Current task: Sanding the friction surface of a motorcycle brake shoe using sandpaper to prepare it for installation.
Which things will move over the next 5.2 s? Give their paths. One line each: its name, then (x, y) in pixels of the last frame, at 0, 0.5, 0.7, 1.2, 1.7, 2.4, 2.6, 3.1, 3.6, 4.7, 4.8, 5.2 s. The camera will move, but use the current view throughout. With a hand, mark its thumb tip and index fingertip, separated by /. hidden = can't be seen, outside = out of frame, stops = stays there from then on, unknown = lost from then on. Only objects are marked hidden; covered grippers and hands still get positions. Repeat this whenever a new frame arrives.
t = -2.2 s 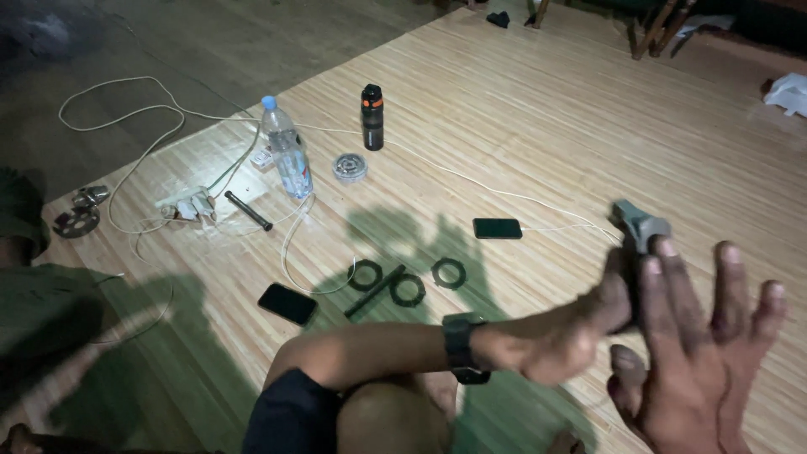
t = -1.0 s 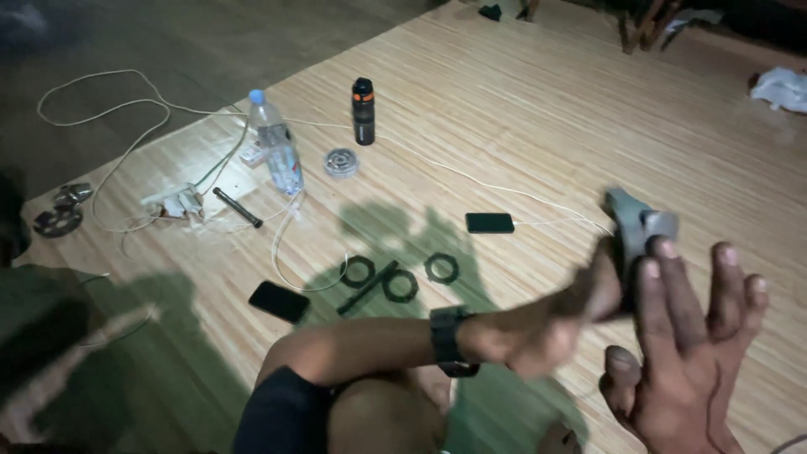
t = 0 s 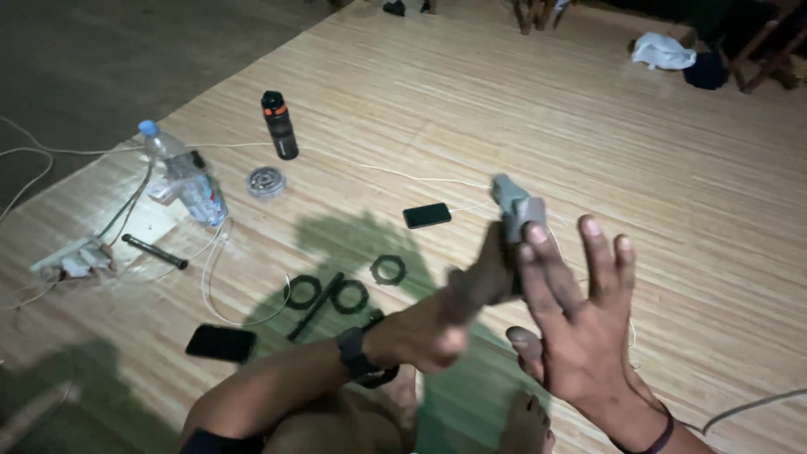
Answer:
curved grey brake shoe: (514, 231) (510, 230) (482, 216) (496, 232) (475, 220) (475, 228) (468, 227) (463, 229) (470, 238) (517, 256) (507, 239) (500, 255)
small piece of sandpaper: (531, 214) (520, 236) (515, 236) (512, 223) (489, 246) (495, 243) (497, 252) (504, 257) (509, 261) (523, 248) (513, 265) (519, 265)
left hand: (455, 328)/(487, 298) (475, 325)/(522, 228) (414, 300)/(434, 293) (424, 234)/(528, 211) (373, 190)/(506, 215) (382, 177)/(498, 221) (377, 173)/(494, 215) (366, 168)/(484, 201) (376, 170)/(470, 210) (497, 270)/(547, 252) (464, 239)/(523, 240) (478, 265)/(546, 283)
right hand: (507, 329)/(520, 248) (505, 339)/(504, 267) (502, 334)/(501, 265) (491, 324)/(496, 257) (482, 327)/(476, 272) (488, 329)/(478, 278) (490, 325)/(479, 281) (495, 329)/(486, 286) (503, 335)/(493, 296) (514, 326)/(500, 277) (512, 338)/(493, 298) (515, 341)/(500, 294)

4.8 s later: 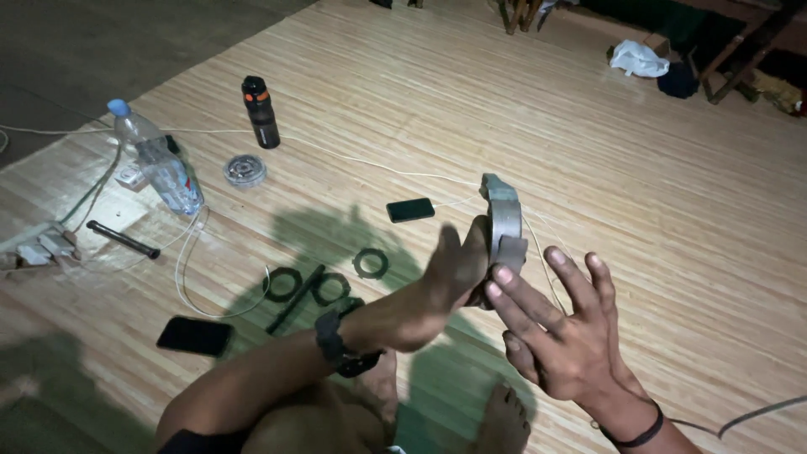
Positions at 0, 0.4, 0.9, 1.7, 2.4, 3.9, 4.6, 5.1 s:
curved grey brake shoe: (504, 230) (505, 241) (521, 278) (549, 287) (552, 295) (496, 207) (524, 244) (551, 250)
small piece of sandpaper: (512, 253) (518, 254) (544, 239) (632, 271) (608, 260) (558, 193) (575, 194) (631, 228)
left hand: (465, 227)/(518, 231) (488, 248)/(545, 272) (476, 277)/(516, 264) (546, 308)/(542, 324) (548, 257)/(561, 313) (497, 235)/(488, 215) (510, 333)/(546, 182) (530, 294)/(516, 295)
right hand: (509, 325)/(492, 285) (513, 328)/(500, 282) (529, 299)/(545, 238) (626, 264)/(609, 264) (624, 280)/(589, 239) (553, 197)/(521, 183) (583, 204)/(548, 206) (624, 228)/(597, 217)

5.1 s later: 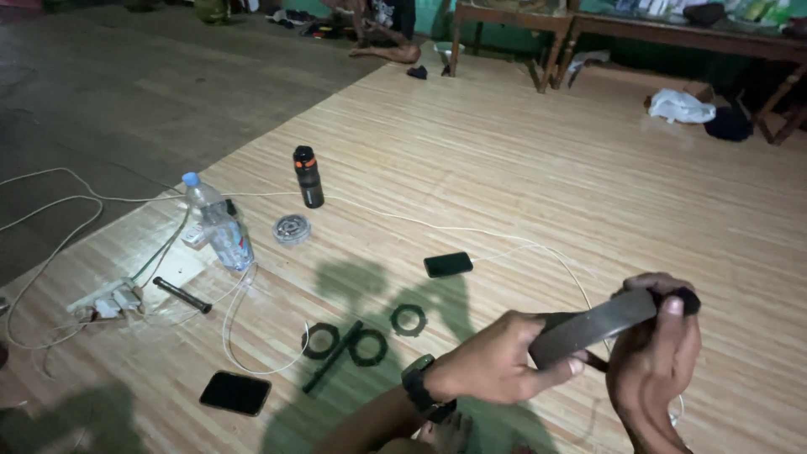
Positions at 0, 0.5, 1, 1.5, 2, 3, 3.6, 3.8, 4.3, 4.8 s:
curved grey brake shoe: (593, 325) (560, 306) (535, 274) (556, 303) (578, 339) (560, 371) (558, 380) (567, 371) (543, 378) (565, 377)
small piece of sandpaper: (681, 301) (646, 289) (668, 307) (690, 324) (632, 348) (592, 343) (586, 325) (584, 319) (546, 352) (584, 333)
left hand: (572, 376)/(558, 376) (571, 340)/(541, 345) (544, 305)/(546, 308) (572, 362)/(560, 323) (578, 385)/(564, 361) (553, 392)/(543, 382) (554, 398)/(546, 387) (551, 396)/(543, 390) (548, 396)/(534, 393) (557, 400)/(545, 392)
right hand: (673, 302)/(641, 289) (653, 287)/(629, 268) (576, 408)/(546, 383) (688, 308)/(691, 323) (647, 322)/(644, 301) (568, 349)/(572, 291) (571, 342)/(552, 281) (582, 325)/(554, 271) (558, 346)/(541, 285) (580, 329)/(561, 269)

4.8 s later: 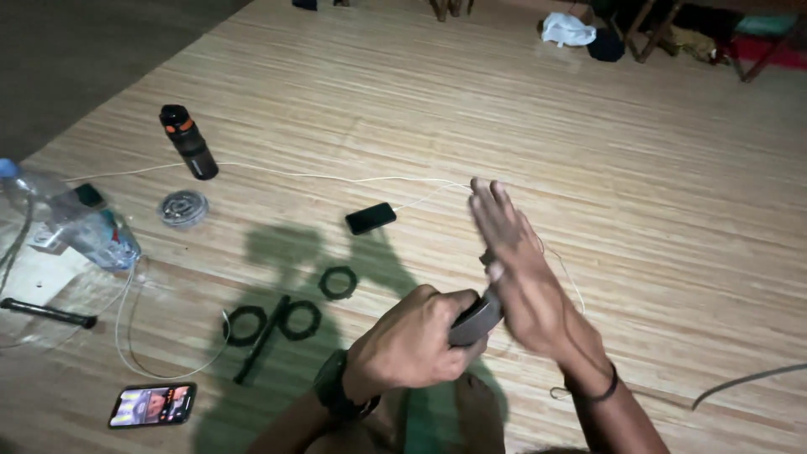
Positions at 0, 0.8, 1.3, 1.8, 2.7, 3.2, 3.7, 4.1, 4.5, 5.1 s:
curved grey brake shoe: (479, 317) (473, 317) (456, 329) (470, 310) (477, 248) (469, 263) (460, 300) (488, 262) (492, 300) (482, 294)
small piece of sandpaper: (492, 271) hidden hidden hidden (508, 246) (492, 287) (471, 318) (581, 266) (534, 264) (508, 263)
left hand: (474, 342)/(463, 336) (475, 335)/(467, 324) (468, 337)/(464, 327) (474, 337)/(468, 331) (475, 292)/(489, 276) (425, 268)/(439, 261) (485, 305)/(473, 274) (468, 288)/(461, 302) (496, 324)/(465, 322) (491, 315)/(472, 313)
right hand: (487, 269)/(463, 209) (472, 279)/(442, 225) (470, 296)/(433, 250) (473, 292)/(443, 243) (528, 228)/(481, 241) (492, 296)/(477, 266) (488, 315)/(468, 295) (547, 267)/(548, 206) (543, 256)/(509, 211) (509, 257)/(502, 242)

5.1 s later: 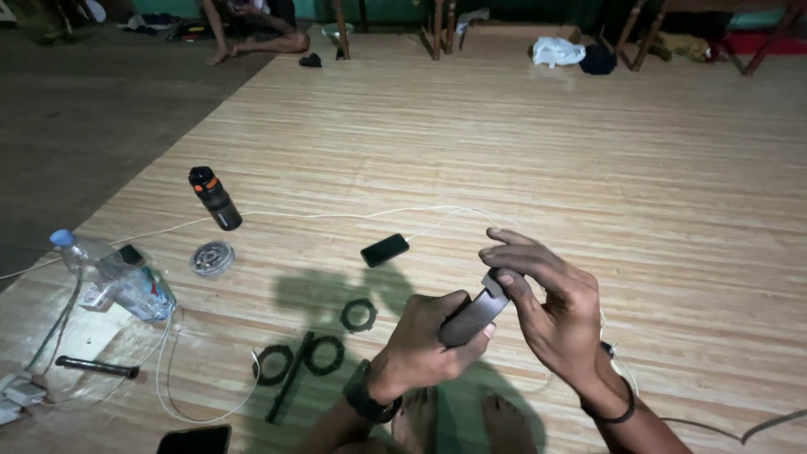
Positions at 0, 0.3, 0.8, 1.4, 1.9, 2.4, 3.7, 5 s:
curved grey brake shoe: (475, 314) (459, 304) (441, 296) (439, 293) (437, 309) (444, 290) stops
small piece of sandpaper: (494, 282) (482, 274) (436, 303) (436, 307) (453, 292) (423, 320) hidden (434, 292)
left hand: (485, 333)/(468, 332) (472, 315)/(464, 324) (451, 309)/(436, 315) (444, 317)/(434, 307) (444, 325)/(427, 323) (449, 324)/(442, 284) (445, 320)/(438, 317) (452, 317)/(436, 315)
right hand: (494, 277)/(486, 263) (479, 291)/(469, 249) (468, 333)/(449, 282) (463, 324)/(436, 291) (481, 315)/(462, 274) (467, 313)/(468, 308) (464, 325)/(442, 296) (468, 319)/(445, 290)

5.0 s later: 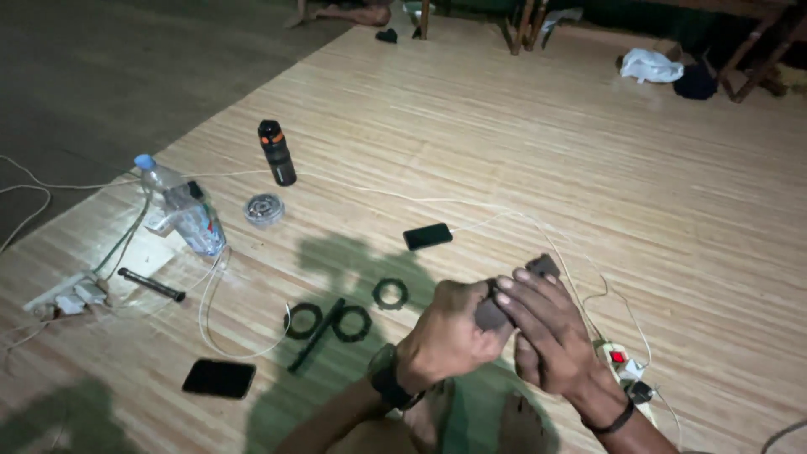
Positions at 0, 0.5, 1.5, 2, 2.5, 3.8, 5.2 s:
curved grey brake shoe: (511, 295) (511, 290) (497, 282) (500, 280) (501, 281) (515, 302) (501, 302)
small piece of sandpaper: (497, 293) (503, 295) (501, 277) (484, 296) (483, 301) (538, 268) (543, 301)
left hand: (513, 321)/(498, 315) (512, 314)/(502, 310) (505, 303)/(493, 303) (493, 306)/(488, 308) (504, 306)/(497, 306) (515, 322)/(505, 317) (504, 285)/(503, 321)
right hand: (526, 327)/(510, 293) (505, 328)/(509, 312) (496, 315)/(500, 265) (490, 314)/(490, 268) (501, 323)/(496, 274) (523, 305)/(537, 249) (543, 291)/(530, 284)

